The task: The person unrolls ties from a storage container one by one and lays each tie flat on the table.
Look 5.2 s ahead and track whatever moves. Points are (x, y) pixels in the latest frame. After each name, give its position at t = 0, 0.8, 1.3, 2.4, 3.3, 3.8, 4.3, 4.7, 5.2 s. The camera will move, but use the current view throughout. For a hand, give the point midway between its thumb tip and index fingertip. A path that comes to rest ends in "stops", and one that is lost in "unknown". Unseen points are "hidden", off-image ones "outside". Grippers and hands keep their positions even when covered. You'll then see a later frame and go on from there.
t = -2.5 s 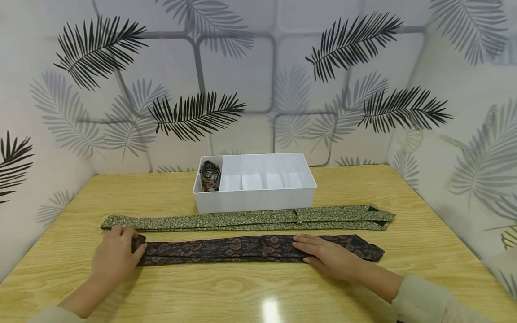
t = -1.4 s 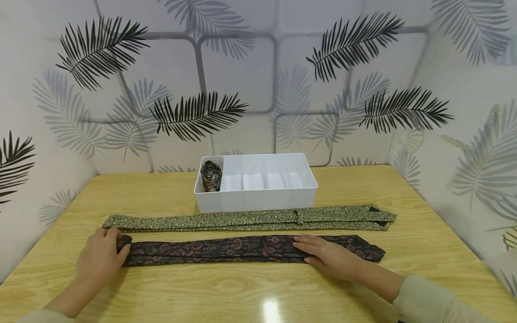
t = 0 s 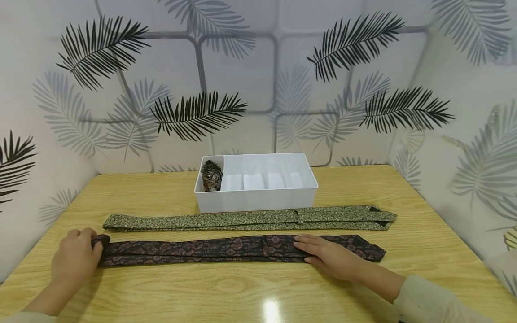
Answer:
dark red paisley tie: (227, 249) (235, 248) (243, 247) (255, 246) (261, 247) stops
left hand: (112, 234) (108, 236) (112, 236) (115, 237) (119, 233) (116, 239) (107, 227) (128, 209) (164, 192)
right hand: (297, 244) (303, 243) (310, 243) (328, 243) (341, 242) (341, 241) (338, 238) (328, 221) (319, 205)

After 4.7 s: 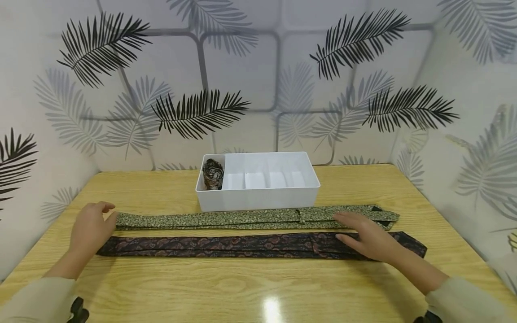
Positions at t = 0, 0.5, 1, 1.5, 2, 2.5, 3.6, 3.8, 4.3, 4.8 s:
left hand: (130, 208) (165, 190) (190, 181) (213, 174) (220, 173) (226, 172) (226, 177) (226, 177) (226, 175) (224, 170)
right hand: (329, 221) (320, 204) (312, 194) (304, 186) (302, 183) unknown

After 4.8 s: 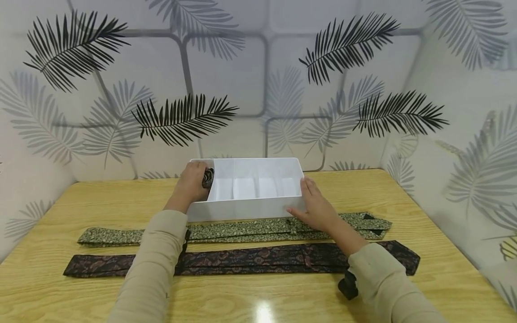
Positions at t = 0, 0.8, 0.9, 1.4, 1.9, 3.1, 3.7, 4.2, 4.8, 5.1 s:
multicolored animal print tie: (208, 178) (207, 163) (209, 167) (224, 191) (244, 230) (274, 299) (280, 300) (269, 307) (264, 305) (266, 302)
left hand: (211, 178) (210, 162) (212, 165) (223, 186) (240, 213) (280, 269) (272, 279) (263, 293) (252, 294) (252, 291)
right hand: (294, 191) (293, 190) (293, 190) (292, 190) (281, 217) (295, 266) (315, 259) (281, 283) (275, 292) (280, 290)

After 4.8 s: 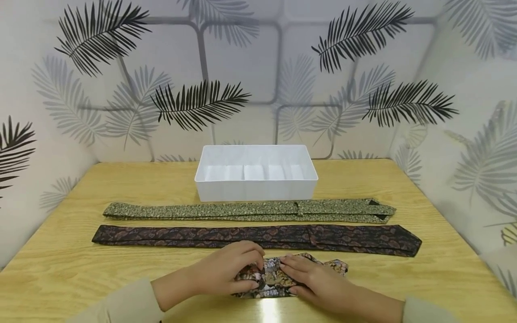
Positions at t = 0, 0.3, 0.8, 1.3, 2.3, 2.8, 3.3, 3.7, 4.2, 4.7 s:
multicolored animal print tie: (272, 277) (274, 275) (276, 274) (273, 273) (273, 272) (271, 272) (268, 272) (266, 272) (263, 272) (261, 272)
left hand: (262, 267) (262, 264) (260, 264) (257, 266) (247, 264) (240, 265) (235, 264) (232, 264) (225, 266) (218, 255)
right hand: (283, 267) (287, 265) (291, 265) (291, 264) (300, 264) stops

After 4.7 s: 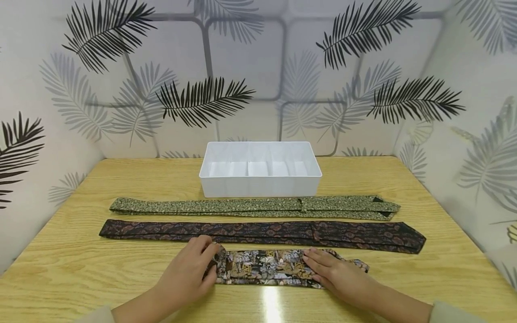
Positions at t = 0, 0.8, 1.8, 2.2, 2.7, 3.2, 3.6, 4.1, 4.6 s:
left hand: (222, 250) (207, 250) (203, 247) (201, 243) (206, 248) (198, 248) (201, 252) (195, 249) (196, 250)

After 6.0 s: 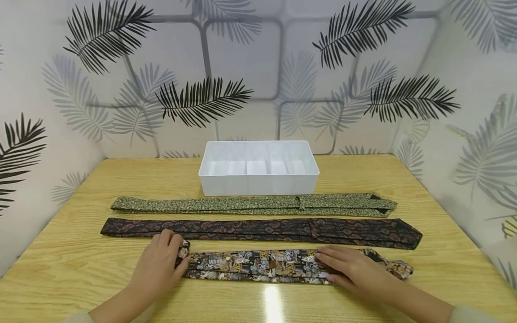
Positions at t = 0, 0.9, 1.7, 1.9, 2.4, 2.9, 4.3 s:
left hand: (193, 244) (184, 243) (179, 246) (177, 244) (177, 246) (169, 244) (149, 248)
right hand: (317, 257) (305, 260) (315, 258) (318, 258) (324, 258) (327, 258) (328, 258)

